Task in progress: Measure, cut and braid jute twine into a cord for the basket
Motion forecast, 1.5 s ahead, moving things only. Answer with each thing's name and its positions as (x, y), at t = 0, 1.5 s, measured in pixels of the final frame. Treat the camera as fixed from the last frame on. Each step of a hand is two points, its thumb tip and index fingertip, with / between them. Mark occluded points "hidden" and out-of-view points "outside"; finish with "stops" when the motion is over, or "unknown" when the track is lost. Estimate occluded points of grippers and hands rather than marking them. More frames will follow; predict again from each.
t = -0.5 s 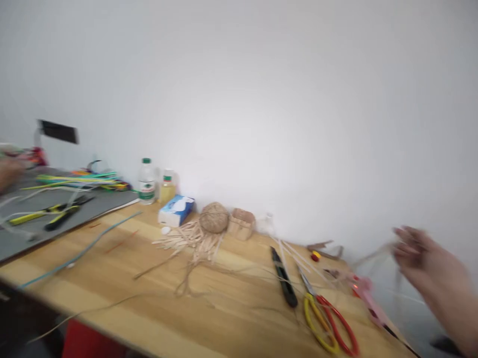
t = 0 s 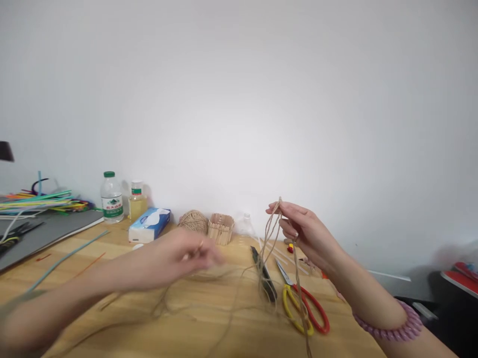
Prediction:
jute twine strands being braided: (278, 207) (246, 219)
left hand: (213, 262)/(217, 265) (247, 231)/(239, 237)
right hand: (280, 204)/(271, 213) (245, 215)/(242, 229)

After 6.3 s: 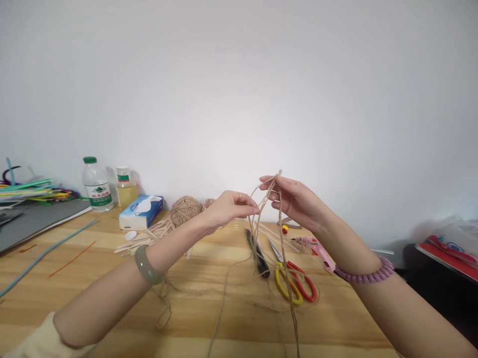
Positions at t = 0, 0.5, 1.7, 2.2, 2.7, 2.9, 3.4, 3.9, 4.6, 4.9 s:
jute twine strands being braided: (276, 181) (265, 193) (261, 183) (278, 169) (285, 189) (227, 227) (229, 219) (230, 212) (231, 218) (231, 218)
left hand: (260, 211)/(259, 210) (249, 204)/(245, 204) (233, 190)/(232, 197) (98, 175)/(102, 189) (71, 242)/(74, 239) (189, 244)/(202, 218) (225, 220)/(224, 223) (228, 212)/(225, 214) (230, 217)/(227, 220) (229, 217)/(226, 220)
right hand: (274, 175)/(262, 178) (257, 192)/(253, 196) (271, 179)/(269, 179) unknown

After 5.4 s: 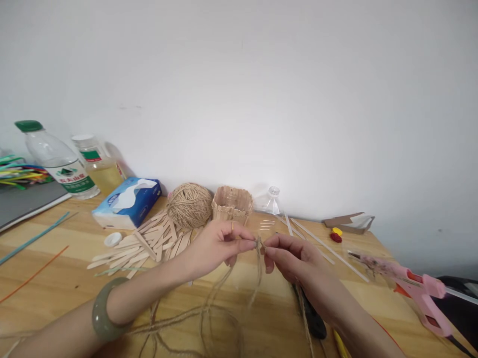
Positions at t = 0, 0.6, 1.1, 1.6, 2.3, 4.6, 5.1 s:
jute twine strands being braided: (259, 248) (256, 247) (260, 251) (256, 249) (258, 250) (168, 232) hidden
left hand: (256, 244)/(255, 250) (256, 244)/(256, 256) (257, 252)/(259, 257) (258, 256)/(250, 248) (263, 258)/(259, 252) (169, 210)/(156, 220) unknown
right hand: (263, 245)/(265, 261) (261, 248)/(257, 245) (260, 249)/(258, 252) (261, 255)/(254, 242) (260, 251)/(258, 262) (298, 323)/(275, 300) unknown

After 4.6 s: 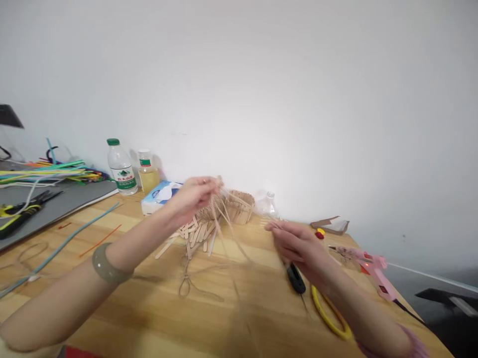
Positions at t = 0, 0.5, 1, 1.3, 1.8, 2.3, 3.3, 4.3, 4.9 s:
jute twine strands being braided: (221, 194) (131, 162) (251, 294) (277, 297) (277, 306) (277, 311) (286, 314) (284, 303) (280, 289)
left hand: (222, 184)/(215, 189) (113, 136)/(104, 136) (263, 270)/(254, 279) (283, 293)/(269, 308) (284, 307)/(264, 317) (281, 304)/(268, 321) (290, 332)/(291, 338) (275, 314)/(280, 321) (272, 316)/(280, 302)

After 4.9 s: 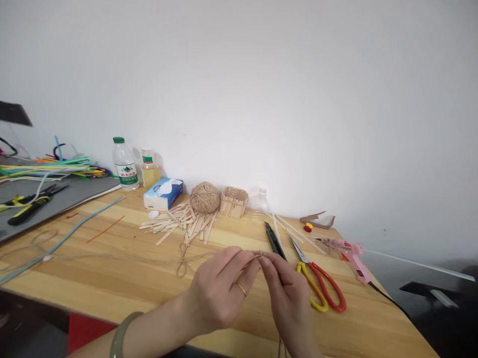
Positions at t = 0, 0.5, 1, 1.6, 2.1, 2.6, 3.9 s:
jute twine strands being braided: (261, 256) (267, 254) (349, 251) (255, 258) (261, 259) (249, 249) (257, 262)
left hand: (253, 273)/(260, 262) (245, 258)/(240, 254) (72, 251)/(81, 243) (259, 245)/(265, 260) (262, 259)/(265, 265) (250, 234)/(249, 250) (258, 260)/(252, 273)
right hand: (260, 256)/(249, 259) (281, 247)/(276, 253) (429, 238)/(422, 239) (252, 251)/(243, 261) (259, 258)/(263, 278) (259, 280)/(254, 293) (255, 258)/(253, 267)

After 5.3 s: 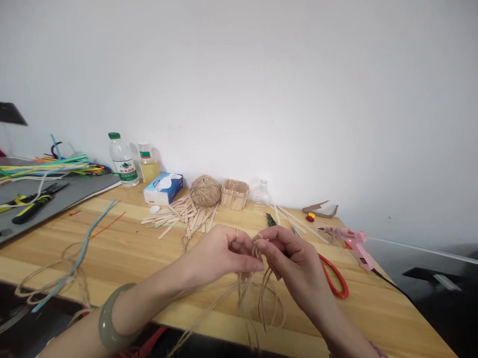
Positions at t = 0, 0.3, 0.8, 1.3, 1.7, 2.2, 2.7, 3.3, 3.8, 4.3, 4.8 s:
left hand: (265, 265)/(256, 260) (265, 257)/(250, 258) (261, 248)/(250, 251) (254, 237)/(248, 249) (253, 240)/(253, 245) (253, 250)/(258, 247) (244, 240)/(250, 250) (251, 247)/(244, 262) (248, 230)/(243, 254) (251, 233)/(247, 250) (252, 238)/(253, 233)
right hand: (257, 237)/(257, 243) (253, 249)/(250, 244) (239, 262)/(254, 273) (247, 260)/(254, 281) (246, 251)/(256, 264) (249, 246)/(262, 261) (253, 248)/(258, 262) (251, 248)/(267, 265) (259, 261)/(259, 268) (256, 265)/(254, 267) (249, 256)/(248, 262)

